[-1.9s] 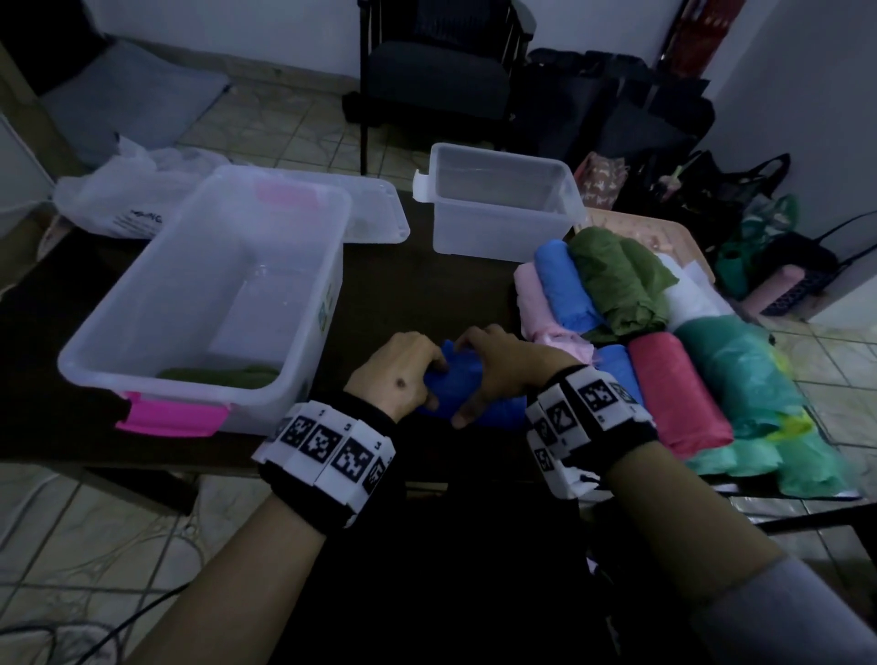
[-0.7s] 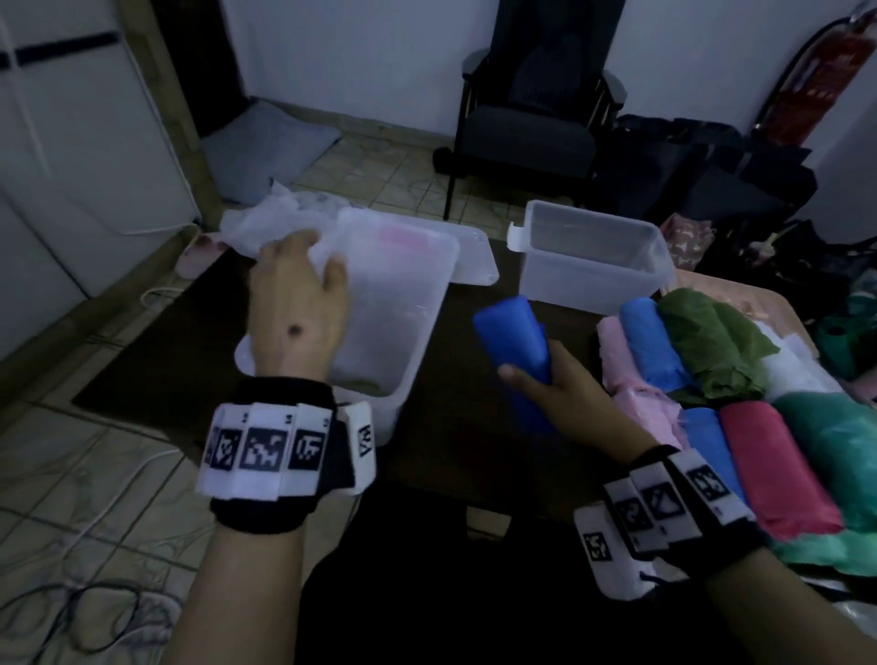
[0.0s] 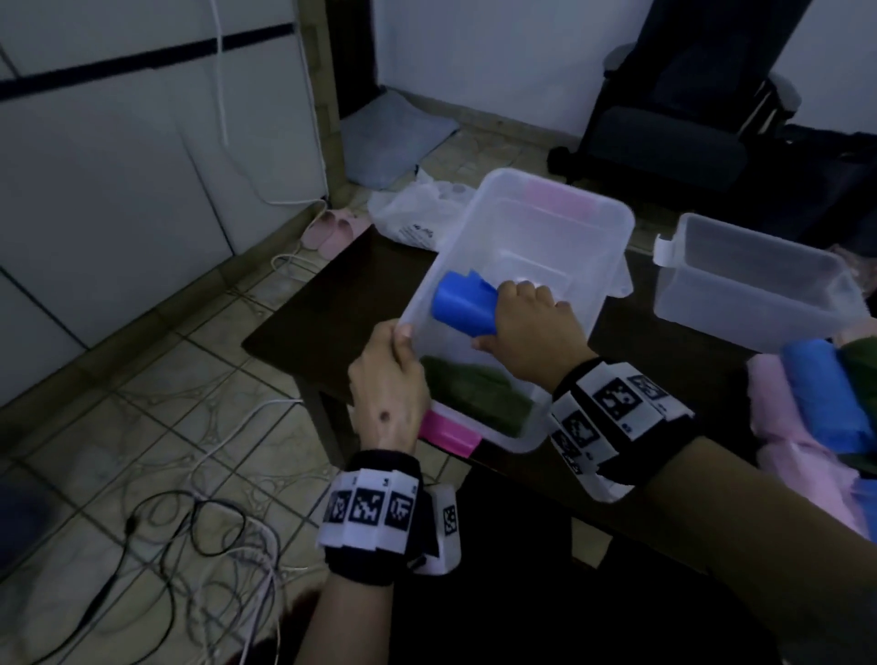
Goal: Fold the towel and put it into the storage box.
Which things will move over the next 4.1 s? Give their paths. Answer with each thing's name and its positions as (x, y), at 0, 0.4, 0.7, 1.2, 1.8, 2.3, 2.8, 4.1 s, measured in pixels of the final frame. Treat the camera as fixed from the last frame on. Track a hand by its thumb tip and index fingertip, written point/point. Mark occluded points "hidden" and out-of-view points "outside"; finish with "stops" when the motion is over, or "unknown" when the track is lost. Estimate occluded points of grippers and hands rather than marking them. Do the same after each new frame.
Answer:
dark blue rolled towel: (486, 310) (481, 337) (477, 346) (488, 350) (496, 355) stops
light pink towel: (811, 480) (811, 480) (811, 480) (811, 480) (811, 480) (811, 480) (750, 491) (682, 375)
left hand: (400, 321)/(406, 323) (392, 337)/(405, 337) (393, 334)/(404, 332) (413, 309)/(415, 310) (428, 303)/(418, 310) (726, 472)/(709, 425) (679, 514)/(662, 452) (675, 328)/(664, 340)
right hand: (470, 338)/(502, 298) (456, 361)/(487, 313) (456, 353)/(476, 331) (556, 290)/(565, 224) (583, 319)/(566, 320) (754, 412)/(750, 385) (735, 481)/(782, 457) (667, 480)/(646, 420)

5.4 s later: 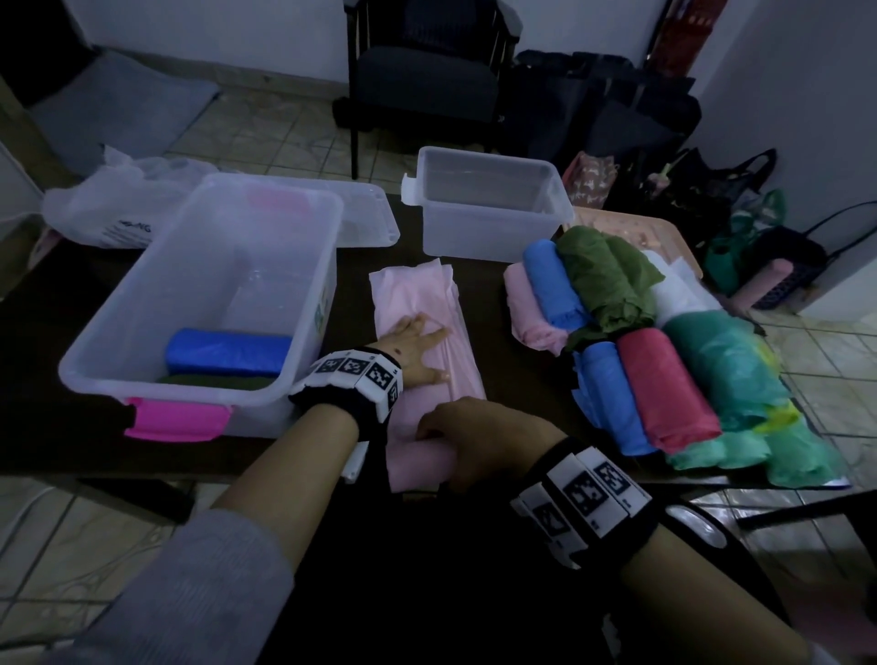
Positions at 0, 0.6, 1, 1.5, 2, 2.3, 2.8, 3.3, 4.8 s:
light pink towel: (428, 370) (428, 364) (425, 354) (434, 355) (444, 361) (441, 351) (443, 358) (446, 370) (453, 389)
left hand: (448, 376)/(445, 326) (433, 349)/(435, 328) (424, 411)/(435, 383) (428, 444)/(437, 401) (431, 406)/(434, 387) (428, 383)/(426, 374) (434, 395)/(435, 375) (432, 383)/(432, 377) (434, 398)/(440, 371)
right hand: (439, 483)/(411, 437) (438, 446)/(427, 408) (435, 423)/(429, 391) (440, 450)/(434, 395) (443, 425)/(442, 398) (435, 415)/(432, 381) (447, 407)/(446, 378) (441, 441)/(431, 391) (446, 420)/(437, 364)

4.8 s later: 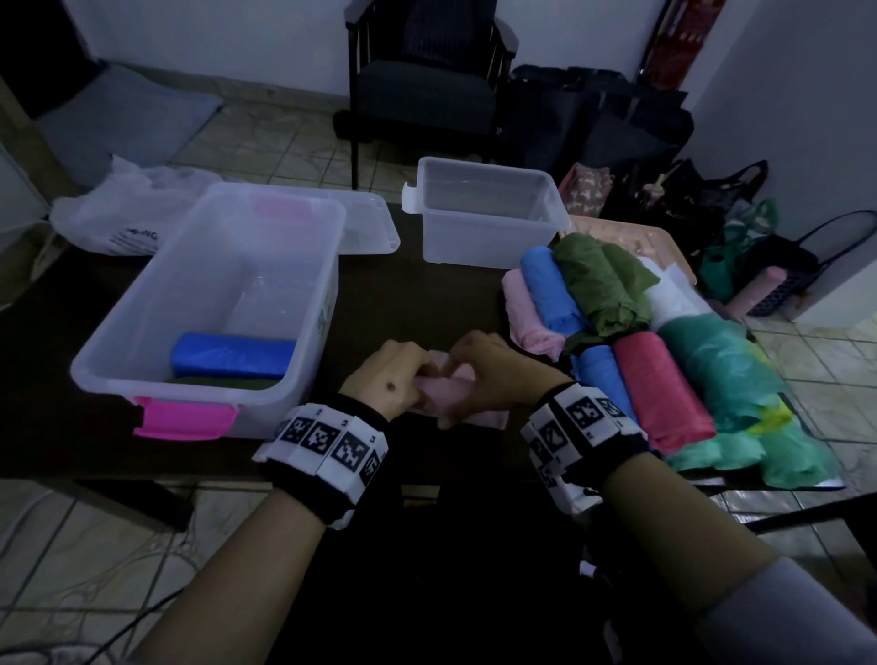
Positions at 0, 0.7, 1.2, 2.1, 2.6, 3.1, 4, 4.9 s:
large clear storage box with pink latches: (222, 304) (222, 304) (241, 302) (215, 311) (213, 302) (241, 297) (252, 299) (252, 299)
dark blue rolled towel: (233, 355) (233, 355) (233, 355) (211, 362) (186, 361) (245, 357) (260, 341) (260, 341)
light pink towel: (452, 389) (433, 393) (394, 337) (162, 273) (196, 309) (235, 316) (281, 311) (281, 311)
olive green towel: (604, 281) (604, 281) (604, 281) (604, 281) (604, 281) (604, 281) (604, 281) (589, 260)
left hand: (434, 400)/(440, 374) (438, 381)/(438, 367) (188, 205)/(158, 198) (120, 245)/(149, 256) (130, 235)/(159, 238) (184, 243)/(174, 246) (308, 155)/(305, 141) (482, 420)/(458, 373)
right hand: (445, 421)/(437, 368) (434, 417)/(433, 376) (403, 335)/(408, 323) (230, 299)/(252, 251) (231, 303)/(259, 286) (323, 277)/(329, 287) (444, 264)/(446, 256) (571, 283)/(617, 269)

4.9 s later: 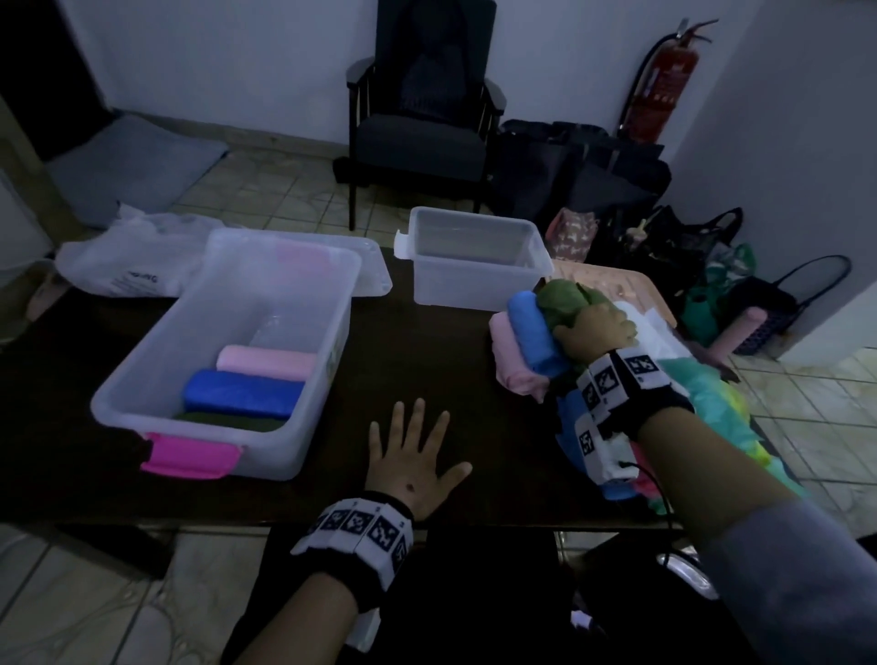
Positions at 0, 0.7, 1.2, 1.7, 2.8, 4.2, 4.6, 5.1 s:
olive green towel: (571, 304) (440, 361) (440, 362) (441, 379) (428, 418) (434, 395) stops
left hand: (469, 462)/(446, 414) (397, 416)/(357, 370) (377, 371)/(371, 359) (435, 368)/(414, 361) (450, 415)/(429, 371) (430, 420)/(443, 414) (424, 470)/(435, 434) (430, 466)/(433, 429)
right hand: (554, 326)/(598, 313) (447, 411)/(446, 355) (432, 424)/(429, 379) (437, 497)/(425, 440) (419, 520)/(415, 472) (433, 478)/(433, 439) (438, 450)/(447, 428) (432, 473)/(446, 425)

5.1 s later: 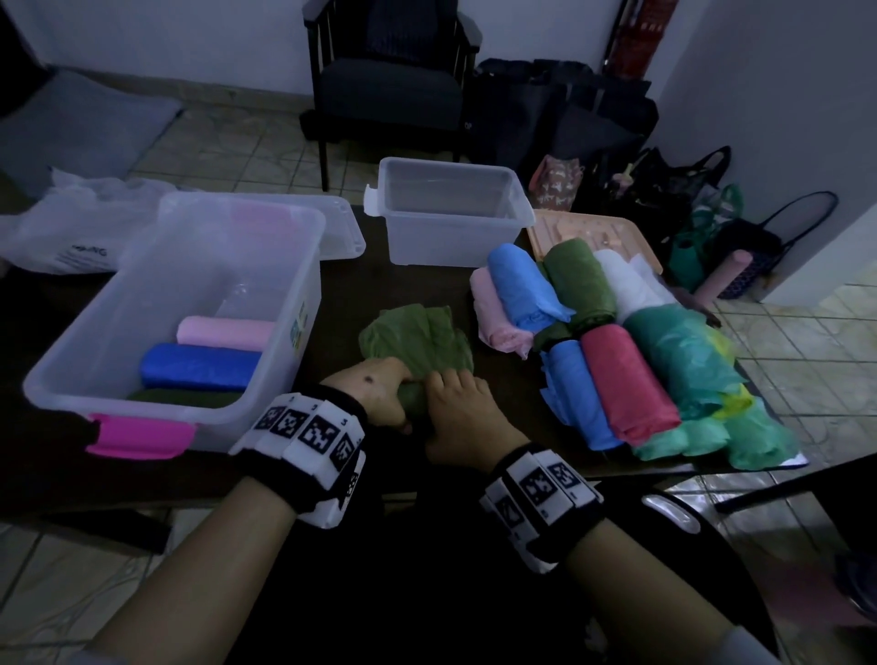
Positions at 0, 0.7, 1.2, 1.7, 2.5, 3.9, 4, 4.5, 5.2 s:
large clear storage box with pink latches: (192, 318) (192, 318) (192, 318) (192, 318) (223, 318) (150, 321) (149, 320) (158, 319) (195, 310)
dark blue rolled towel: (200, 367) (200, 367) (200, 367) (200, 367) (200, 367) (125, 383) (123, 383) (124, 383) (209, 376)
light pink towel: (226, 333) (226, 333) (226, 333) (226, 333) (226, 333) (183, 336) (182, 335) (184, 335) (219, 331)
olive green towel: (415, 354) (431, 356) (422, 375) (415, 396) (413, 380) (239, 284) (242, 283) (233, 281) (239, 301)
left hand: (412, 431)/(415, 393) (411, 378)/(421, 364) (401, 418)/(407, 378) (407, 413)/(408, 379) (187, 224)/(146, 218) (100, 226)/(117, 266) (99, 225)/(120, 265) (121, 221)/(136, 261) (152, 245)/(141, 257)
right hand: (415, 437)/(427, 387) (428, 409)/(425, 384) (407, 417)/(425, 381) (406, 439)/(411, 381) (394, 359)/(401, 361) (196, 274)/(246, 267) (203, 255)/(250, 258) (194, 269)/(220, 252) (299, 283)/(288, 287)

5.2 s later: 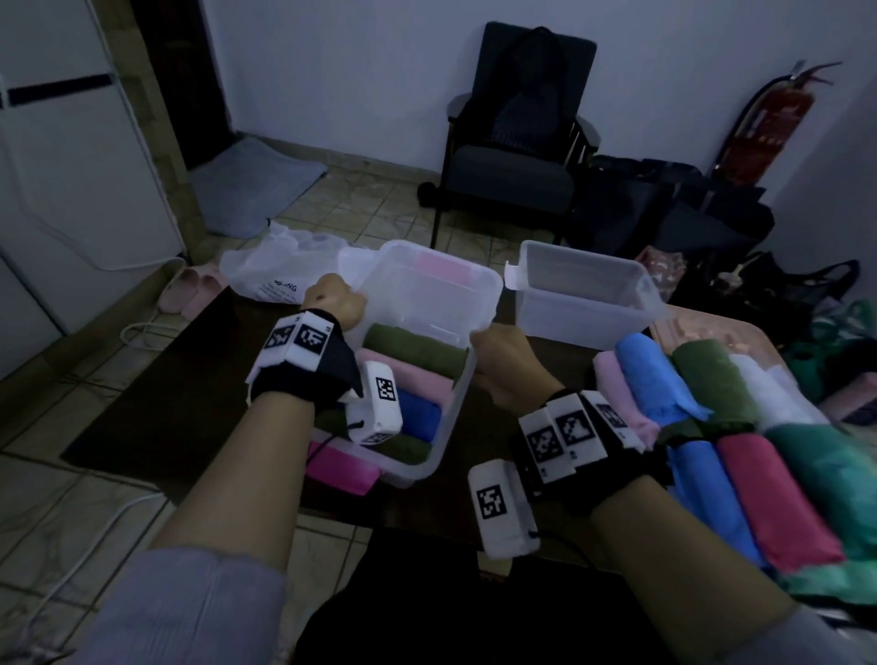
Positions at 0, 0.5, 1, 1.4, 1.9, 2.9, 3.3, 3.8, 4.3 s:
light blue towel: (656, 380) (656, 380) (644, 367) (641, 360) (574, 407) (569, 429) (543, 394) (545, 416) (548, 428)
left hand: (359, 295)/(342, 301) (394, 289)/(363, 271) (598, 434)/(565, 386) (562, 475)/(530, 430) (568, 480)/(528, 432) (555, 431)/(564, 402) (514, 341)/(505, 361) (539, 411)/(547, 402) (555, 440)/(566, 412)
right hand: (466, 344)/(454, 345) (493, 340)/(490, 343) (630, 370)/(674, 357) (634, 368)/(668, 361) (568, 429)/(581, 398) (599, 443)/(595, 447) (574, 456)/(543, 409) (564, 487)/(550, 438) (561, 516)/(530, 461)

